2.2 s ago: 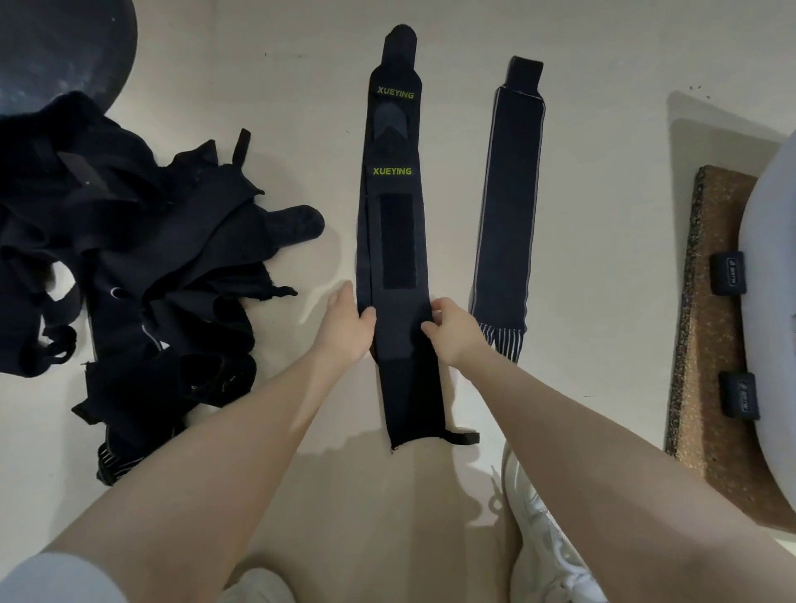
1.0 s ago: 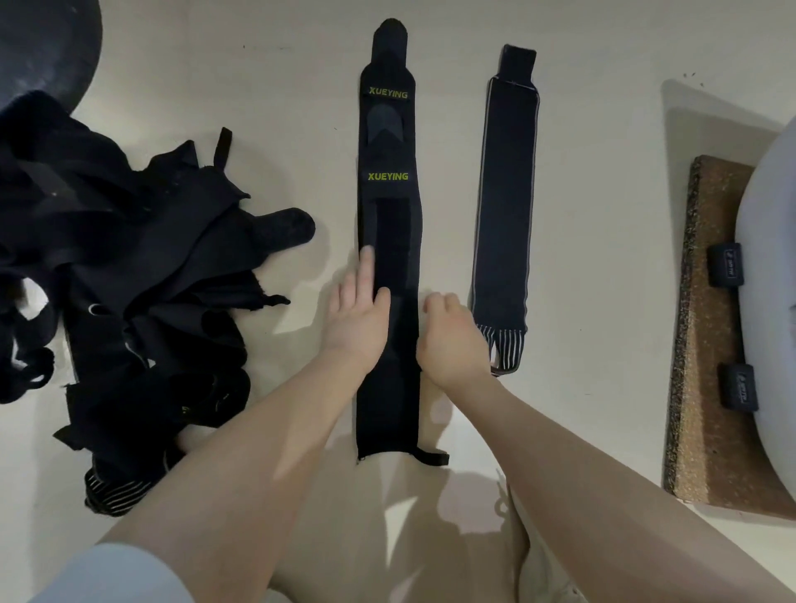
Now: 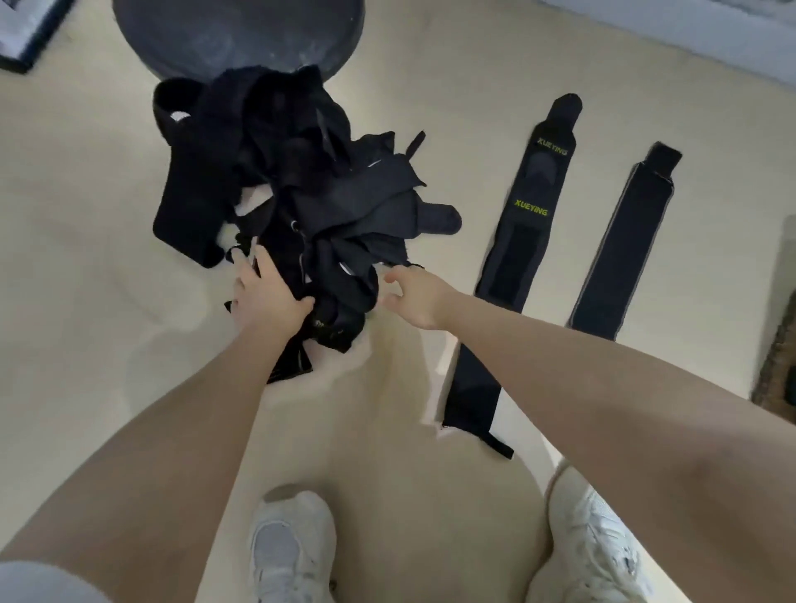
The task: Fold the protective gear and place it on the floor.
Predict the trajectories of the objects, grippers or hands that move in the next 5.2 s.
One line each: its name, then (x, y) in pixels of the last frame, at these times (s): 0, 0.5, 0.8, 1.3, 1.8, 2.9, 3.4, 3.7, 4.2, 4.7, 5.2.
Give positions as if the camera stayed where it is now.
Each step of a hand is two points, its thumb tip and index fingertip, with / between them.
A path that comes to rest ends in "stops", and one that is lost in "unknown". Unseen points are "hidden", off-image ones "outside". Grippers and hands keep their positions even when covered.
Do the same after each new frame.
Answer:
black JINGYO wrist wrap: (354, 199) (340, 196) (355, 186) (342, 177) (336, 192) (314, 213) (302, 202) (305, 172) (330, 177) (322, 112) (365, 73)
left hand: (312, 298)/(260, 247) (333, 280)/(316, 285) (328, 198)/(335, 207) (285, 193)/(297, 212) (347, 181)/(323, 181) (239, 253)/(283, 267) (284, 29)/(343, 91) (301, 6)/(342, 21) (307, 193)/(328, 240) (252, 40)/(294, 58) (285, 60)/(292, 106)
right hand: (384, 290)/(388, 277) (354, 258)/(358, 264) (406, 180)/(389, 169) (400, 173)/(388, 149) (353, 249)/(347, 190) (346, 166)/(339, 147) (326, 233)/(311, 212) (319, 175)/(305, 181) (408, 89)/(399, 98) (367, 152)/(358, 128) outside

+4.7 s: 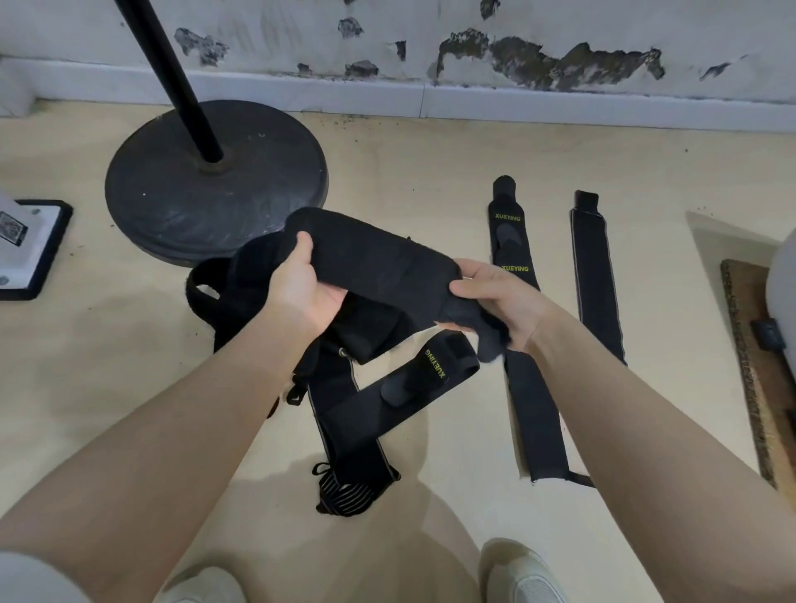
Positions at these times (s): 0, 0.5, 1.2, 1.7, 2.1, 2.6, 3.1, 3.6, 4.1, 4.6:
black JINGYO wrist wrap: (379, 267) (417, 236) (403, 295) (339, 327) (314, 343) (310, 353) (338, 343) (298, 342) (272, 391) (336, 321)
black XTEP wrap with striped end: (338, 404) (338, 404) (338, 404) (338, 404) (338, 404) (338, 404) (338, 404) (338, 404) (338, 404) (369, 325)
black XUEYING wrist wrap: (404, 388) (404, 388) (404, 388) (402, 390) (421, 370) (413, 378) stops
left hand: (309, 233)/(336, 232) (345, 241)/(348, 268) (384, 329)/(402, 315) (334, 323)/(340, 302) (297, 364)/(317, 345) (319, 320)/(320, 322) (318, 324)/(320, 326) (277, 303)/(290, 295) (266, 360)/(280, 343) (321, 331)/(335, 283)
right hand: (443, 292)/(423, 274) (437, 205)/(417, 169) (464, 235)/(463, 245) (448, 353)/(470, 342) (480, 345)/(482, 328) (348, 320)/(376, 334) (424, 296)/(407, 290) (433, 361)/(456, 345) (312, 342)/(286, 318) (367, 318)/(355, 314)

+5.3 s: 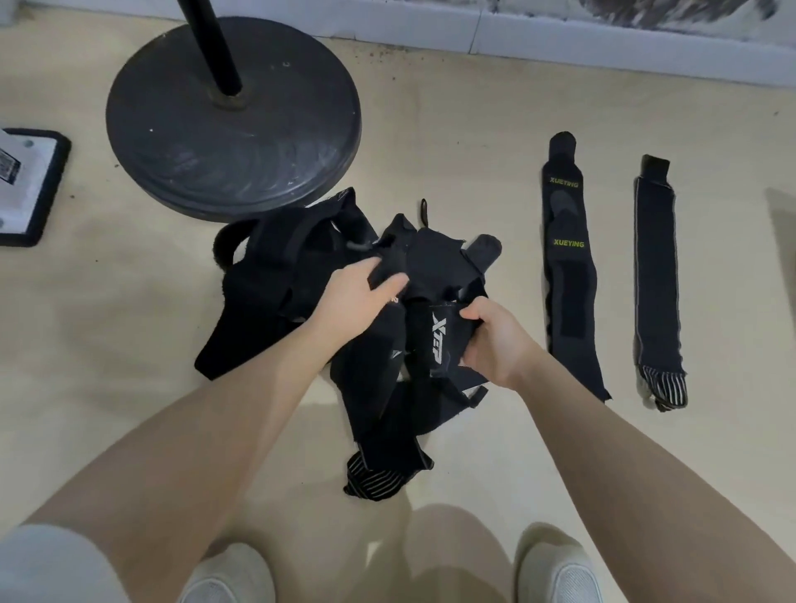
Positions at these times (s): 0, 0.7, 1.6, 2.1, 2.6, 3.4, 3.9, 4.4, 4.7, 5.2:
black JINGYO wrist wrap: (377, 336) (359, 318) (360, 319) (321, 337) (405, 302) (420, 342) (416, 296) (401, 282) (414, 258) (387, 237)
black XTEP wrap with striped end: (435, 342) (409, 400) (416, 376) (433, 361) (468, 331) (510, 302) (482, 321) (478, 328) (483, 317) (489, 304)
left hand: (405, 274)/(399, 276) (326, 307)/(331, 298) (346, 268)/(334, 262) (317, 303)/(320, 294) (394, 266)/(415, 255) (430, 260)/(449, 277) (387, 194)/(409, 219) (369, 206)/(371, 214) (379, 231)/(387, 197) (339, 183)/(348, 153)
right hand: (455, 314)/(434, 301) (414, 360)/(452, 365) (375, 281)/(383, 290) (455, 274)/(442, 276) (524, 247)/(472, 259) (630, 206)/(516, 233) (490, 275)/(499, 278) (531, 276)/(507, 269) (541, 218)/(548, 249) (514, 255)/(538, 279)

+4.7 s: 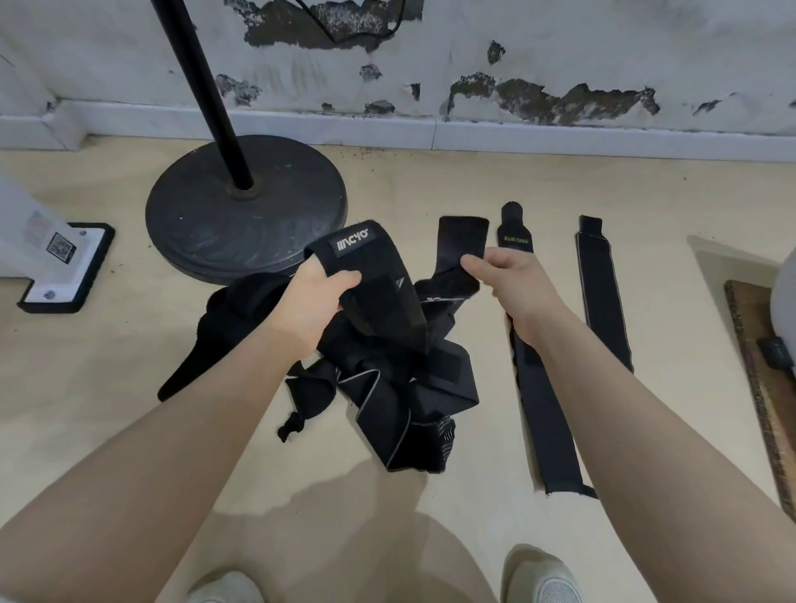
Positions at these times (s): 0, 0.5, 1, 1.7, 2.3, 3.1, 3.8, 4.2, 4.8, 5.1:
black JINGYO wrist wrap: (379, 292) (359, 278) (371, 249) (370, 244) (443, 262) (458, 281) (436, 300) (448, 319) (462, 279) (448, 285)
black XTEP wrap with striped end: (429, 329) (437, 323) (425, 366) (421, 364) (442, 342) (431, 391) (416, 404) (390, 416) (406, 449) (406, 449)
black padded strap with metal ring: (311, 392) (311, 392) (311, 392) (311, 392) hidden hidden hidden (316, 383) (313, 454) (305, 459)
left hand: (352, 273)/(357, 250) (322, 242)/(328, 222) (353, 254)/(366, 232) (377, 268)/(374, 231) (433, 319)/(443, 305) (425, 372)/(431, 353) (444, 334)/(418, 271) (318, 309)/(331, 295) (314, 397)/(302, 377) (363, 319)/(343, 312)
right hand: (464, 257)/(469, 277) (451, 285)/(467, 300) (392, 279)/(414, 297) (388, 270)/(413, 291) (450, 275)/(442, 259) (456, 298)/(452, 263) (449, 273)/(415, 292) (486, 311)/(470, 312) (478, 302)/(464, 274) (465, 293)/(453, 294)

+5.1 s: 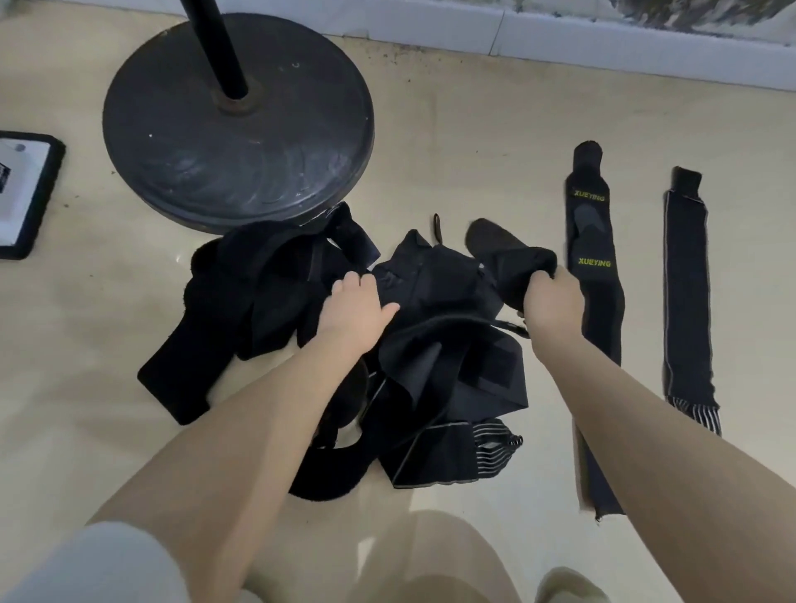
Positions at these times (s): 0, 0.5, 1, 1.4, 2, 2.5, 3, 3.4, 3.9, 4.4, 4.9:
black JINGYO wrist wrap: (516, 267) (429, 329) (477, 594) outside (647, 488) outside (509, 435) (481, 386) (481, 358) (521, 373) (517, 349)
black XUEYING wrist wrap: (442, 280) (442, 280) (442, 280) (442, 280) (442, 280) (442, 280) (442, 280) (442, 280) (442, 280) (442, 280) (439, 302)
black wrap with yellow diamond label: (367, 305) (338, 262) (332, 433) (350, 414) (402, 342) (438, 284) (315, 229) (321, 260) stops
black padded strap with metal ring: (333, 470) (333, 470) (333, 470) (333, 470) (333, 470) (333, 470) (333, 470) (333, 470) (335, 444) hidden hidden
left hand: (394, 300)/(367, 285) (330, 236)/(341, 211) (402, 426)/(438, 383) (446, 270)/(476, 225) (407, 286)/(428, 283) (387, 258)/(441, 255) (286, 235)/(298, 184) (405, 413)/(384, 362) (363, 429)/(366, 397) (318, 397)/(319, 390) (411, 365)/(414, 329)
right hand: (540, 282)/(522, 281) (439, 315)/(448, 281) (462, 310)/(437, 295) (475, 386)/(443, 353) (509, 281)/(471, 286) (490, 310)/(474, 281) (524, 303)/(517, 284) (538, 346)/(523, 311) (464, 405)/(456, 388) (512, 383)/(477, 360) (526, 396)/(498, 402)

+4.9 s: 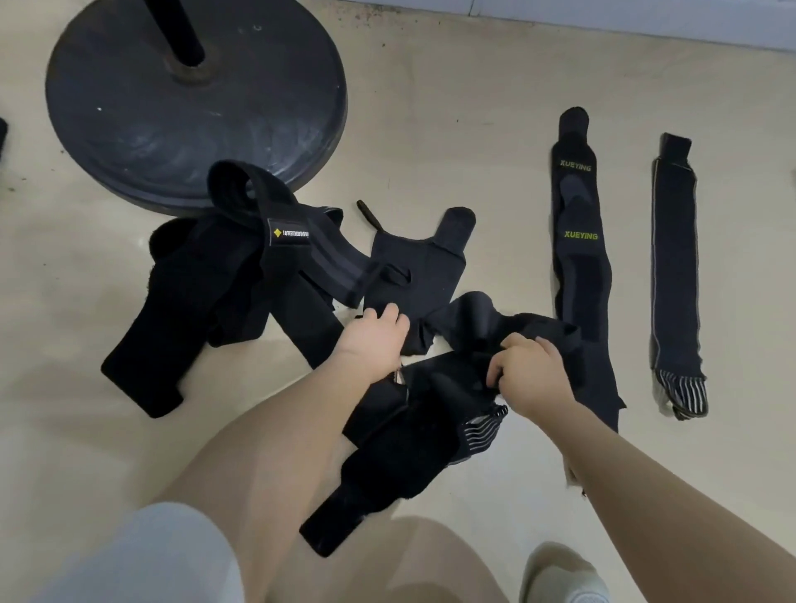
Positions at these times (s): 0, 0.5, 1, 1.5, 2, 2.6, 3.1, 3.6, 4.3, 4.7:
black JINGYO wrist wrap: (498, 326) (480, 379) (480, 379) (480, 379) (465, 379) (455, 470) stops
black XUEYING wrist wrap: (488, 409) (488, 409) (488, 409) (488, 409) (488, 409) (524, 358) (517, 366) (622, 346) (644, 342) (559, 318)
black XUEYING wrist wrap: (417, 280) (284, 316) (370, 344) (392, 342) (385, 352) (385, 352) (508, 372) (613, 356) (564, 394) (546, 414)
left hand: (393, 347)/(396, 311) (308, 292)/(340, 279) (328, 320)/(316, 301) (368, 270)/(374, 261) (368, 326)/(377, 320) (380, 328)/(370, 313) (422, 338)/(439, 264) (461, 295)/(516, 241) (446, 279)/(463, 263) (453, 249)/(470, 263)
right hand: (511, 374)/(483, 382) (406, 253)/(365, 276) (451, 281)/(446, 251) (506, 310)/(516, 283) (485, 380)/(461, 388) (476, 377)/(480, 338) (568, 374)/(583, 304) (614, 296)/(605, 274) (644, 254)/(639, 206) (614, 237)/(593, 248)

